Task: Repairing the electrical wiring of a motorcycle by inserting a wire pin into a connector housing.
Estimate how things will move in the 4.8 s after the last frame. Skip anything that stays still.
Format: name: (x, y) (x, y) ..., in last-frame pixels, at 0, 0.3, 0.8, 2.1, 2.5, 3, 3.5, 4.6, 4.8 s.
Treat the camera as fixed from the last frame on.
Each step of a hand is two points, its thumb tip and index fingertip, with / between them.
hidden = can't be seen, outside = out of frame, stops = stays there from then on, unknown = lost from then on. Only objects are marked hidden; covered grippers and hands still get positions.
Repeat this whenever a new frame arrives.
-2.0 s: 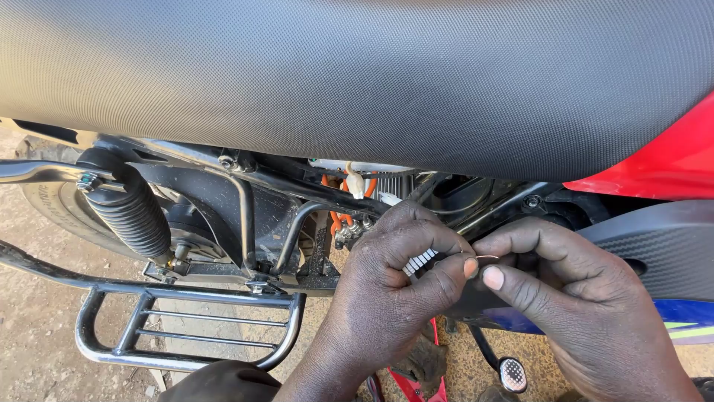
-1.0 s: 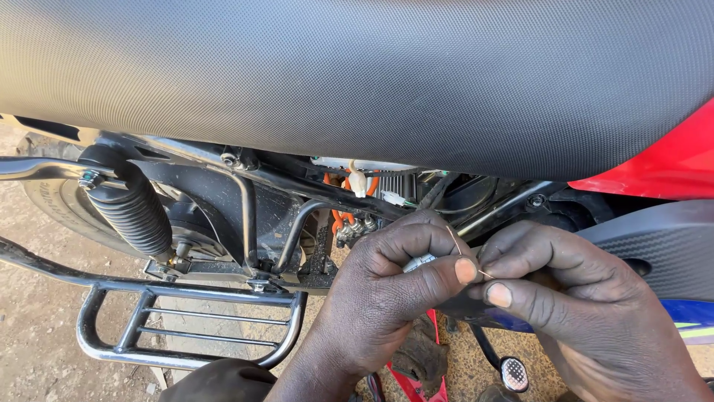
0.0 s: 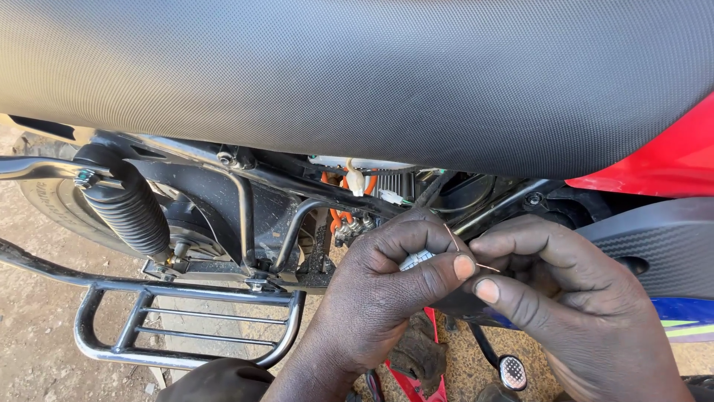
thin bent copper wire: (474, 262) (473, 261) (470, 253) (461, 255) (469, 257) (458, 271) (456, 297) (454, 307) (450, 308)
left hand: (469, 259)/(467, 276) (468, 258)/(465, 272) (462, 253)/(468, 260) (450, 252)/(457, 260) (463, 257)/(460, 267) (451, 264)/(456, 276) (445, 297)/(463, 310) (447, 312)/(448, 324) (438, 317)/(440, 328)
right hand: (486, 287)/(477, 253) (485, 282)/(475, 256) (499, 263)/(484, 256) (469, 288)/(466, 248) (498, 263)/(484, 269) (498, 243)/(493, 297) (493, 294)/(470, 254) (469, 286)/(486, 325) (471, 299)/(475, 327)

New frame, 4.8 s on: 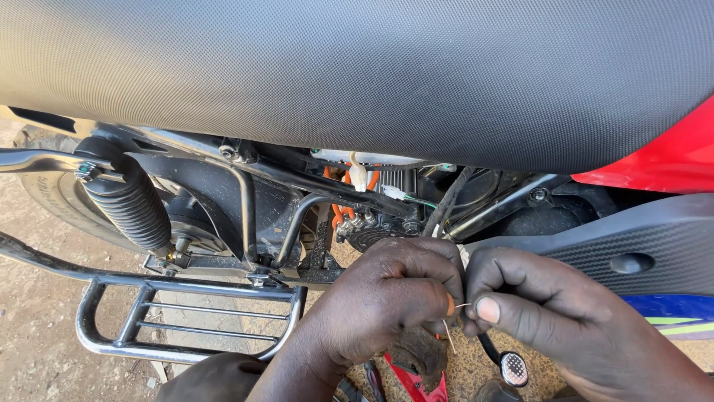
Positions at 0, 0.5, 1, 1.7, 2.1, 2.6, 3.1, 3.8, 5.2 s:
thin bent copper wire: (456, 307) (451, 306) (455, 312) (466, 286) (471, 271) (467, 263) (472, 257) (468, 264) (480, 268)
white multi-pin connector with cable: hidden hidden hidden hidden (420, 263) (415, 255) (413, 249) (415, 257) hidden
left hand: (444, 316)/(446, 327) (436, 311)/(443, 319) (448, 319)/(440, 327) (456, 276)/(458, 301) (467, 279)/(465, 271) (464, 261)/(458, 264) (462, 257)/(463, 251) (463, 264)/(451, 265) (466, 265)/(474, 260)
right hand: (479, 298)/(482, 326) (474, 310)/(472, 304) (482, 312)/(483, 318) (485, 291)/(484, 289) (485, 277)/(483, 283) (481, 276)/(491, 275) (516, 268)/(495, 261) (485, 282)/(487, 290) (494, 259)/(489, 293)

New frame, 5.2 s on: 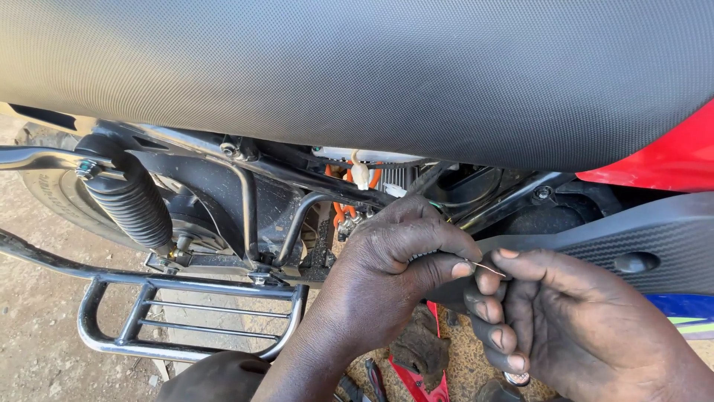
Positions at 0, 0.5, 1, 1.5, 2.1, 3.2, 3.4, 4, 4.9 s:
thin bent copper wire: (483, 266) (473, 262) (462, 271) (475, 257) (472, 265) (457, 244) (474, 261) stops
left hand: (470, 263)/(478, 257) (466, 258)/(459, 263) (447, 272)/(453, 277) (462, 257)/(466, 248) (465, 264)/(475, 256) (451, 240)/(447, 246) (464, 257)/(465, 250) (466, 259)/(470, 255) (464, 256)/(460, 262)
right hand: (497, 257)/(492, 291) (487, 282)/(495, 280) (485, 291)/(493, 292) (517, 236)/(487, 262) (484, 267)/(468, 285) (522, 261)/(529, 260) (509, 231)/(478, 271) (485, 271)/(481, 275) (500, 257)/(509, 271)

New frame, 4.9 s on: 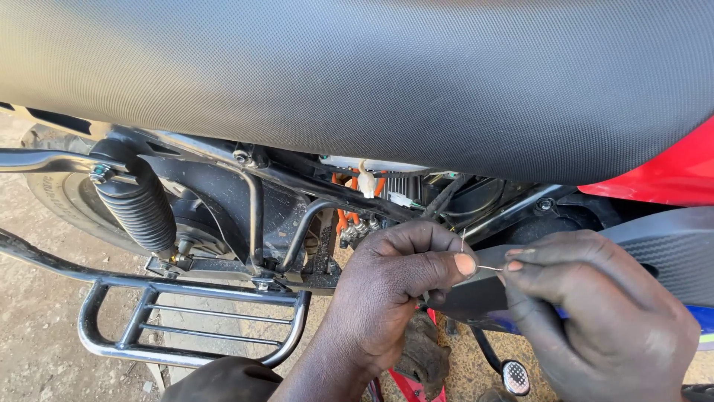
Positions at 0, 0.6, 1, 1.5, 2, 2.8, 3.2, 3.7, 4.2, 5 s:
thin bent copper wire: (476, 265) (473, 270) (465, 265) (462, 262) (465, 257) (470, 248) (479, 274) (483, 260) (501, 264) (553, 247)
white multi-pin connector with cable: (421, 258) (420, 258) (425, 265) (430, 274) (434, 281) (430, 267) (428, 259) (424, 261) (439, 265) (463, 251)
left hand: (470, 263)/(466, 268) (473, 268)/(478, 259) (461, 264)/(457, 264) (454, 257)/(446, 259) (470, 291)/(460, 296) (471, 261)/(467, 271) (474, 268)/(469, 264) (478, 266)/(472, 264) (495, 272)/(496, 264) (477, 260)/(492, 239)
right hand: (505, 264)/(514, 277) (486, 274)/(473, 290) (479, 287)/(474, 280) (520, 269)/(528, 262) (476, 276)/(487, 296) (481, 281)/(484, 264) (499, 271)/(493, 259) (483, 284)/(468, 238) (490, 274)/(485, 281) (543, 249)/(528, 248)

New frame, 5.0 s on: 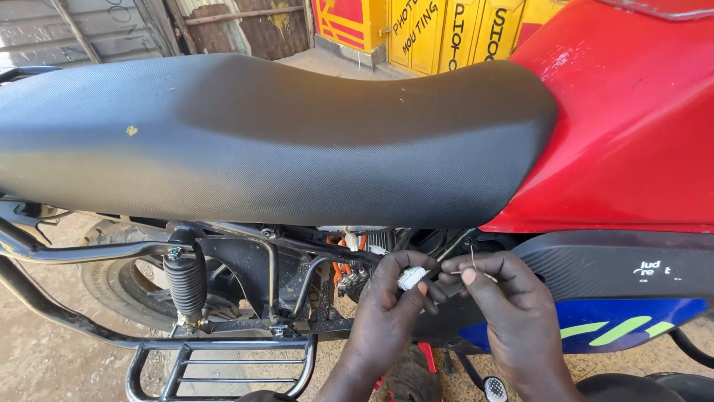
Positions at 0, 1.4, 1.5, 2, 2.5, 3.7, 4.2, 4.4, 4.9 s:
thin bent copper wire: (474, 268) (459, 275) stops
white multi-pin connector with cable: (412, 278) (419, 283) (419, 283) stops
left hand: (422, 284)/(431, 267) (434, 291)/(426, 277) (434, 291)/(426, 278) (435, 292)/(426, 279) (436, 291)/(426, 280) (436, 292)/(437, 274) (437, 292)/(438, 274) (436, 292)/(437, 272) (440, 294)/(440, 279)
right hand: (467, 270)/(458, 270) (452, 281)/(443, 276) stops

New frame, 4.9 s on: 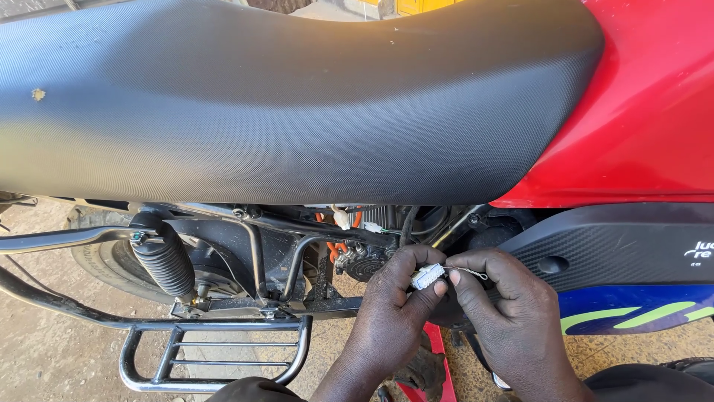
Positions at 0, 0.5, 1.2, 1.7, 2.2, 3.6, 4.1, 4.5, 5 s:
white multi-pin connector with cable: (427, 276) (426, 275) (426, 276) (426, 276) (425, 275) (451, 274) (449, 275) (447, 278) (454, 271)
left hand: (445, 284)/(445, 268) (443, 283)/(444, 266) (444, 283)/(444, 267) (444, 284)/(444, 268) (442, 284)/(441, 265) (406, 256)/(410, 253) (427, 269)/(429, 278) (425, 265)/(417, 289) (425, 262)/(416, 260)

